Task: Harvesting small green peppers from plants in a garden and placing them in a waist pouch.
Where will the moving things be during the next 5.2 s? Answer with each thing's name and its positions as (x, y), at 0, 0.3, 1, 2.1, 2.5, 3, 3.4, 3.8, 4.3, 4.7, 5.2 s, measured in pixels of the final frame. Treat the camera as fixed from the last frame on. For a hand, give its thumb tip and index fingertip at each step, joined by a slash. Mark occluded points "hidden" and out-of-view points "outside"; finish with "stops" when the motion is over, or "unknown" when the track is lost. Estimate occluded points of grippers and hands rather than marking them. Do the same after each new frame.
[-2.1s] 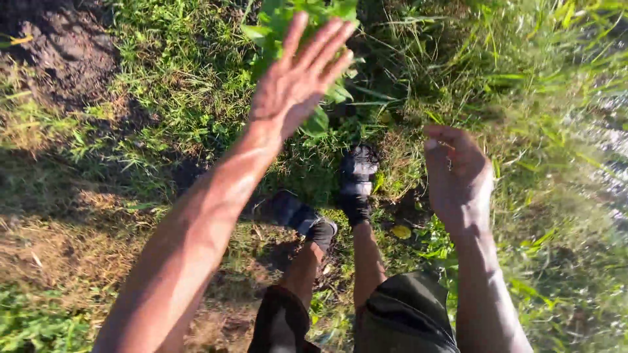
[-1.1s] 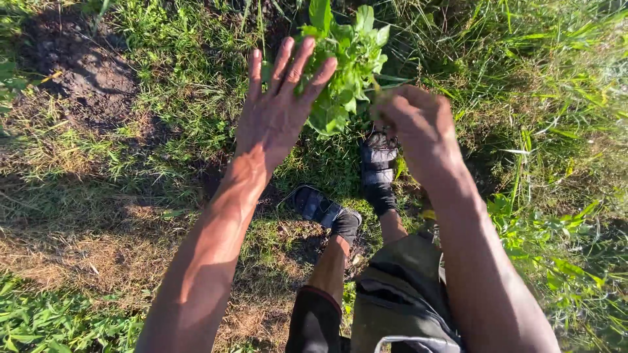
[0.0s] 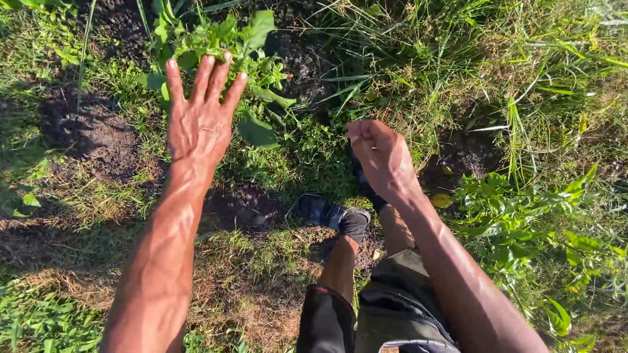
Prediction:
leafy green pepper plant: (224, 64) (223, 70) (240, 84) (289, 104) stops
left hand: (213, 101)/(243, 71) (229, 104)/(254, 74) (239, 118)/(250, 87) (245, 255)/(245, 254) (226, 243)/(227, 241) (237, 259)/(244, 255) (243, 221)/(250, 222) (251, 253)/(254, 253) (220, 341)/(221, 331) outside outside
right hand: (354, 138)/(351, 133) (318, 135)/(312, 126) (290, 102)/(284, 99) (246, 211)/(243, 197) (248, 235)/(245, 225) (234, 231)/(234, 222) (242, 232)/(239, 226) (241, 236)/(238, 230) (177, 270)/(182, 255) outside unknown

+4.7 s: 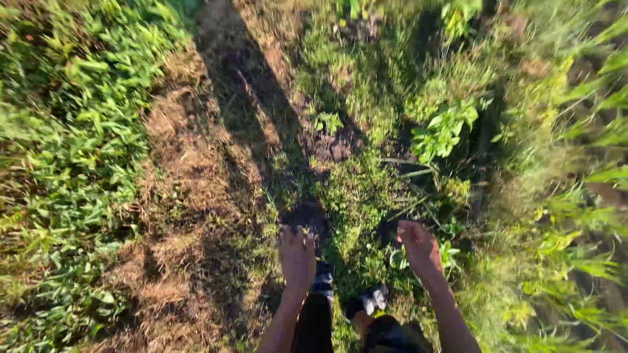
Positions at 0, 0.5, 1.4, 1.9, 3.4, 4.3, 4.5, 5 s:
left hand: (310, 238)/(300, 226) (351, 265)/(336, 236) (347, 198)/(333, 178) (369, 83)/(370, 66) (442, 110)/(451, 111) (441, 117)/(439, 114) (440, 117)/(438, 114) (436, 115)/(434, 113)
right hand: (401, 233)/(400, 227) (444, 265)/(442, 252) (422, 199)/(420, 193) (434, 112)/(435, 111) (451, 137)/(448, 141) (437, 132)/(443, 130) (436, 134)/(441, 133) (477, 154)/(475, 155)

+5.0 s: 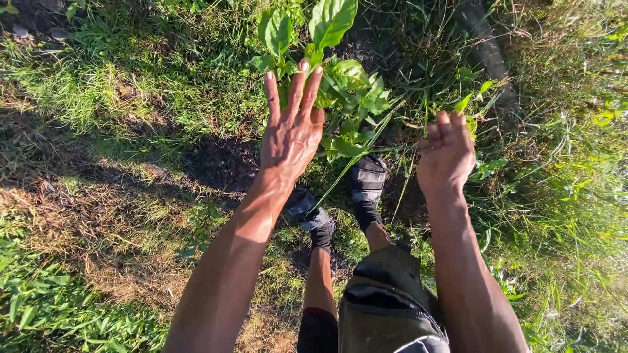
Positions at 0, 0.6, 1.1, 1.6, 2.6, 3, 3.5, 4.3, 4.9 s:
broad-leaved pepper plant: (329, 88) (336, 87) (344, 86) (308, 101) (312, 90) (298, 95) (289, 103) stops
small yellow-green leaf: hidden hidden hidden (302, 63) (302, 63) (302, 63) (320, 51) (359, 25) hidden
left hand: (313, 117)/(305, 115) (341, 145)/(344, 124) (423, 118)/(433, 93) (298, 124)/(325, 96) (306, 112)/(323, 80) (288, 119)/(296, 76) (298, 137)/(295, 99) (295, 133)/(281, 90) (298, 139)/(288, 100)
right hand: (455, 119)/(452, 113) (389, 135)/(387, 123) (402, 136)/(402, 135) (387, 131)/(383, 129) (375, 107)/(368, 109) (440, 107)/(445, 98) (312, 66)/(311, 64) (343, 46)/(339, 44) (303, 85)/(299, 85)

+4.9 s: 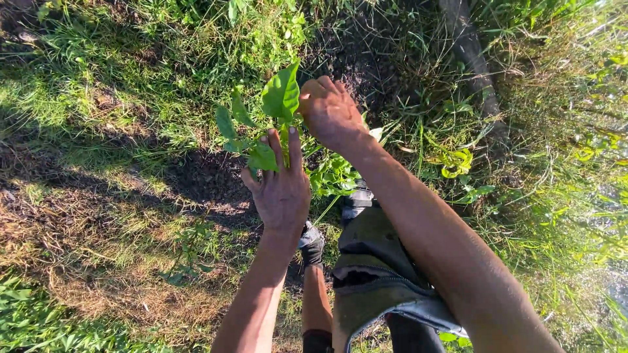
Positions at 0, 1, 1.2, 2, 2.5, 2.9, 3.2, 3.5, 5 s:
broad-leaved pepper plant: (292, 132) (291, 128) (292, 129) (296, 132) (307, 133) (360, 121) (360, 121) (378, 105) (328, 151)
left hand: (298, 166)/(291, 129) (291, 165)/(285, 127) (291, 166)/(285, 126) (292, 175)/(289, 136) (285, 177)/(293, 142) (255, 244)/(211, 224) (253, 261)/(215, 237) (252, 252)/(223, 226) (247, 252)/(217, 229)
right hand: (305, 111)/(300, 110) (315, 139)/(306, 132) (312, 139)/(311, 134) (357, 164)/(347, 141) (368, 179)/(369, 173) (387, 184)/(388, 176) (376, 178)/(370, 172) (394, 161)/(396, 159) (304, 195)/(290, 177)

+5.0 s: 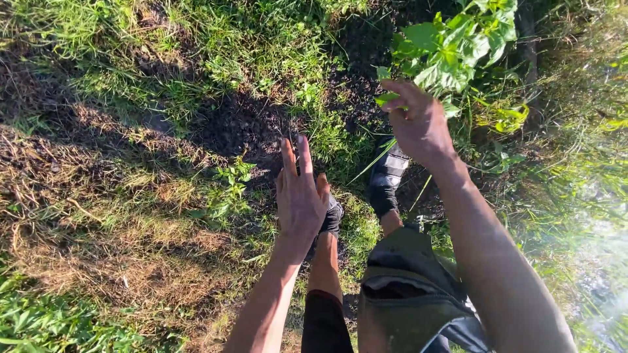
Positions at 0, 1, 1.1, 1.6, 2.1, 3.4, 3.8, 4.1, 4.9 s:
broad-leaved pepper plant: (449, 51) (453, 47) (451, 47) (458, 26) (465, 27) (450, 43) (466, 19) (461, 27) (464, 36)
left hand: (320, 174)/(298, 139) (304, 185)/(279, 155) (307, 183)/(281, 152) (358, 141)/(333, 99) (384, 133)/(361, 99) unknown
right hand: (403, 106)/(390, 86) (495, 51)/(487, 34) (502, 38)/(487, 27) (451, 57)/(443, 15) (507, 27)/outside (429, 80)/(420, 73) (456, 54)/(448, 50) (460, 53)/(450, 51) (540, 83)/(531, 63)

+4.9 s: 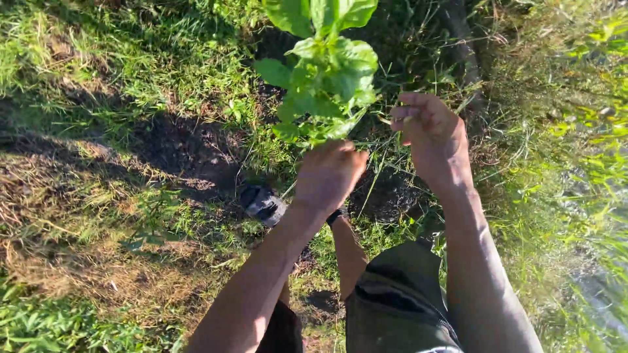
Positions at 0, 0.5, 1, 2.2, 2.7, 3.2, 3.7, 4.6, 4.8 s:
broad-leaved pepper plant: (326, 74) (278, 53) (249, 66) (248, 75) (250, 73) (245, 74) (270, 79) (332, 91) (332, 91)
left hand: (354, 153)/(348, 155) (295, 80)/(307, 64) (274, 98)/(289, 78) (280, 105)/(279, 72) (283, 98)/(283, 64) (284, 101)/(271, 51) (280, 96)/(282, 52) (151, 265)/(137, 255) (116, 277)/(102, 272)
right hand: (410, 121)/(402, 98) (379, 127)/(374, 113) (344, 64)/(334, 45) (418, 29)/(411, 38) (350, 99)/(365, 50) (359, 115)/(370, 89) (312, 110)/(314, 105) (170, 197)/(162, 185) (152, 197)/(146, 185)

